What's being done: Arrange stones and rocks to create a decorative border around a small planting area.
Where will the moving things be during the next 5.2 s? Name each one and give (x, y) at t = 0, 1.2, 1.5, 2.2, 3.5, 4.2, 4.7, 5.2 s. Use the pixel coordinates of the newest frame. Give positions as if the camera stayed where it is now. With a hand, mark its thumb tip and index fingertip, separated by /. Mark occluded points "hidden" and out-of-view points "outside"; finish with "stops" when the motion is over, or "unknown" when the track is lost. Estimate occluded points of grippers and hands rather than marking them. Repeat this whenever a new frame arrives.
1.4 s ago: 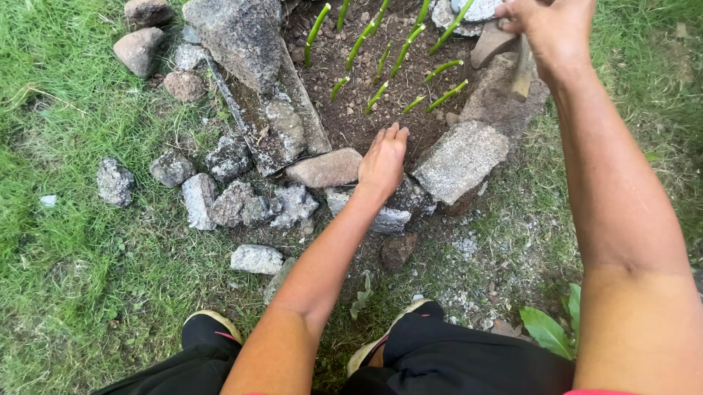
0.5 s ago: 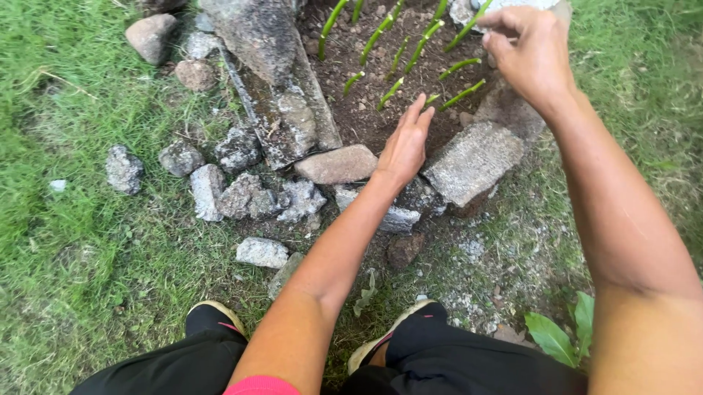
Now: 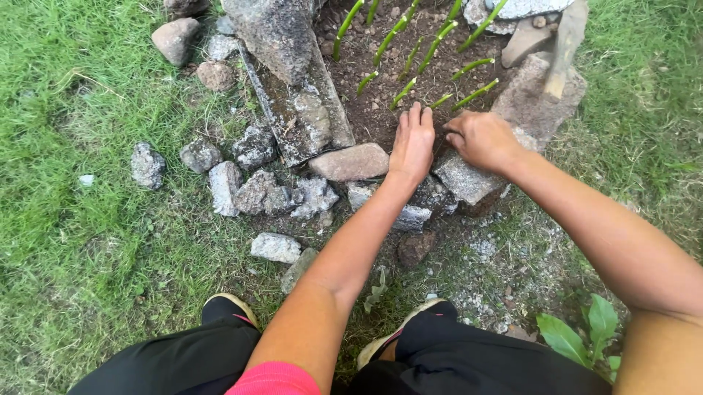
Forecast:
left hand: (417, 143)/(423, 108) (421, 150)/(423, 135) (427, 144)/(442, 136) (420, 160)/(433, 146) (339, 175)/(358, 154) (324, 174)/(350, 154) (340, 206)/(358, 189) (342, 182)/(370, 164)
right hand: (449, 139)/(450, 130) (438, 157)/(442, 150) (486, 145)/(476, 122) (481, 139)/(467, 119) (375, 182)/(380, 163) (388, 195)/(384, 160) (374, 197)/(371, 171) (359, 194)/(370, 151)

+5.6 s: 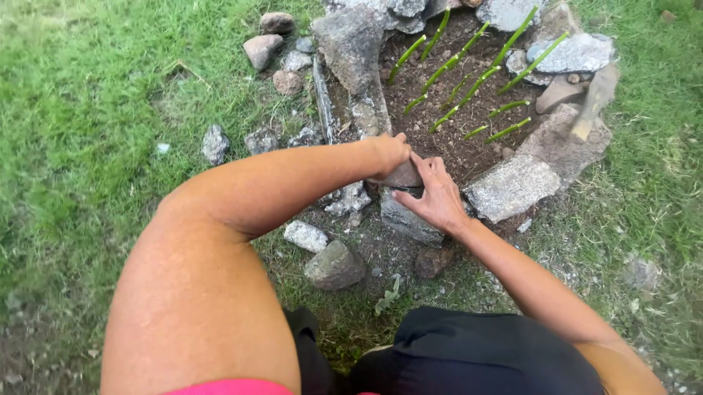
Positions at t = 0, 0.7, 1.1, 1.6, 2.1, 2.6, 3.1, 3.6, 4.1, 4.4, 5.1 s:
smooth gray-brown stone: (263, 50) (263, 50) (263, 50) (263, 50) (249, 44) (247, 49) (254, 66) (286, 88) (327, 135) (359, 136) (379, 128)
left hand: (375, 177)/(401, 154) (346, 171)/(356, 164) (275, 130)/(289, 109) (254, 82)/(239, 60) (245, 59)/(229, 46) (244, 56)/(226, 47) (259, 68)/(242, 61) (281, 76)/(287, 79) (334, 122)/(321, 119) (354, 140)/(346, 119) (368, 137)/(368, 104)
right hand: (395, 196)/(415, 151) (393, 191)/(391, 171) (308, 133)/(296, 112) (258, 70)/(266, 45) (240, 49)/(271, 31) (244, 57)/(268, 44) (247, 74)/(260, 46) (271, 108)/(296, 72) (311, 155)/(348, 125) (350, 157)/(387, 133) (369, 144)/(406, 127)

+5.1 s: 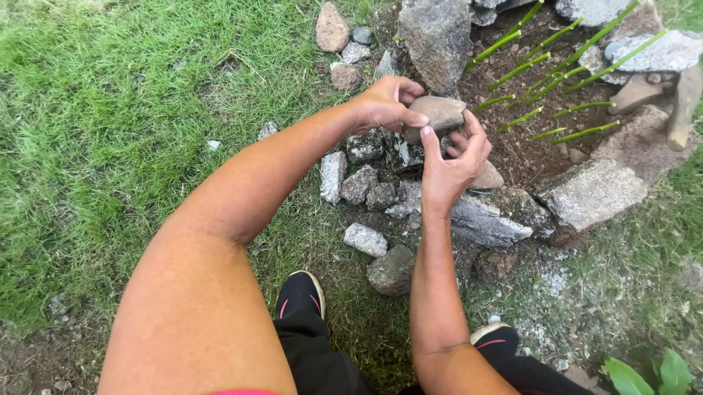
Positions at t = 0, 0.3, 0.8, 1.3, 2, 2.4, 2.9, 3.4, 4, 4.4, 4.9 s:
left hand: (424, 123)/(421, 89) (422, 129)/(414, 102) (416, 129)/(413, 95) (413, 134)/(408, 91) (417, 130)/(409, 91) (416, 127)/(409, 90) (416, 128)/(410, 94) (422, 126)/(414, 91) (421, 117)/(410, 92) stops
right hand: (426, 131)/(468, 113) (431, 132)/(474, 115) (438, 127)/(465, 111) (442, 122)/(466, 108) (435, 114)/(462, 94) stops

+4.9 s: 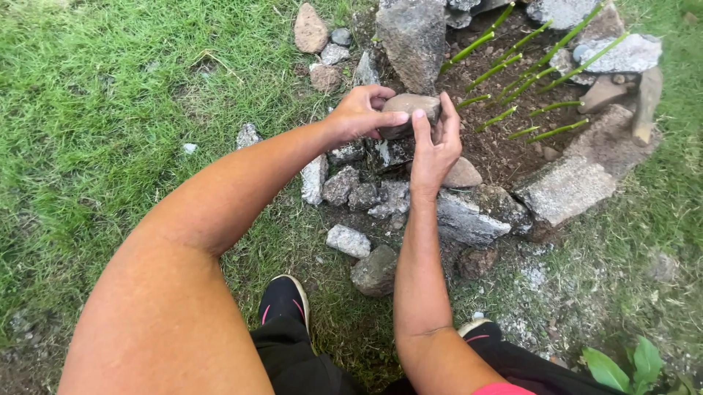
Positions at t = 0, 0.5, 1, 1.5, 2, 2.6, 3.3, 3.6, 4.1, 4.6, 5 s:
smooth gray-brown stone: (410, 112) (407, 115) (408, 113) (408, 113) (409, 117) (417, 147) stops
rough tan pointed stone: (311, 30) (311, 30) (311, 30) (311, 30) (311, 30) (311, 30) (311, 30) (311, 30) (302, 46) (304, 51) (302, 58)
left hand: (404, 116)/(392, 93) (404, 118)/(392, 95) (406, 119)/(394, 94) (406, 117)/(393, 93) (403, 116)/(392, 97) (367, 103)/(369, 95) (288, 66)/(279, 52) (282, 62)/(274, 47) (281, 58)/(268, 40) (285, 60)/(272, 42) (293, 66)/(281, 51)
right hand: (420, 113)/(445, 94) (418, 114)/(444, 95) (418, 111)/(445, 92) (418, 111)/(441, 93) (417, 116)/(440, 98) (367, 122)/(379, 92) (297, 75)/(303, 53) (290, 62)/(296, 40) (295, 53)/(305, 28) (292, 59)/(304, 32) (290, 64)/(299, 32)

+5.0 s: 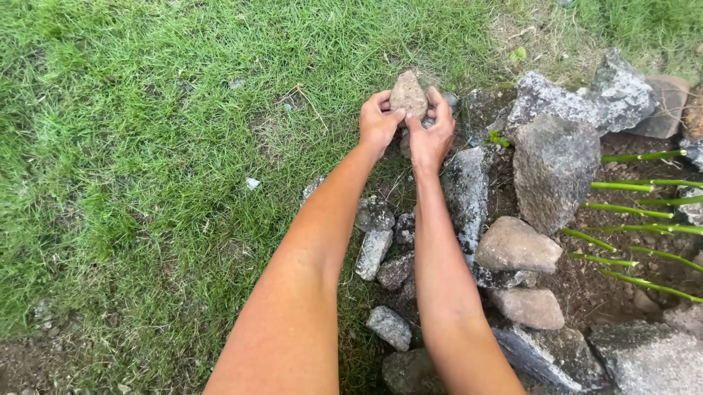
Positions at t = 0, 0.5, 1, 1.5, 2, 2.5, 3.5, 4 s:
rough tan pointed stone: (408, 97) (400, 138) (403, 206) (415, 242) (457, 233) (536, 240) (690, 307) (637, 291)
left hand: (403, 112)/(395, 92) (395, 151)/(393, 127) (402, 229)/(412, 205) (412, 273)/(427, 248) (463, 294)/(486, 265) (557, 337)/(592, 290) outside outside
right hand: (408, 117)/(433, 88) (400, 164)/(428, 132) (391, 252)/(444, 223) (403, 301)/(461, 278) (441, 323)/(533, 320) (518, 344)/(655, 383) outside outside

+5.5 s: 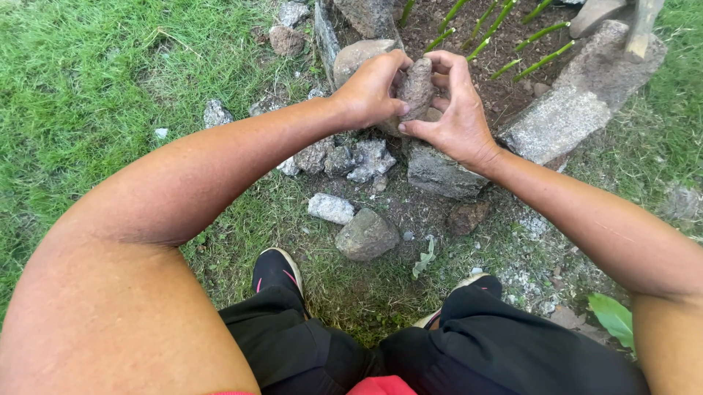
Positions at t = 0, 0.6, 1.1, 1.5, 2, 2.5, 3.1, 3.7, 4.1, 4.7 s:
rough tan pointed stone: (416, 89) (431, 92) (419, 99) (417, 100) (410, 116) (407, 119) (420, 118) stops
left hand: (409, 109)/(411, 71) (410, 122)/(429, 71) (410, 129)/(408, 74) (407, 129)/(402, 84) (390, 134)/(395, 97) (379, 136)/(374, 108) (395, 143)/(401, 93) (388, 143)/(388, 103) (392, 144)/(395, 97) (392, 151)/(399, 101)
right hand: (399, 130)/(428, 57) (413, 121)/(443, 65) (408, 129)/(434, 77) (408, 132)/(424, 73) (401, 153)/(404, 90) (403, 151)/(403, 94) (423, 151)/(422, 99) (424, 149)/(418, 101) (413, 149)/(417, 97) (419, 153)/(416, 104)

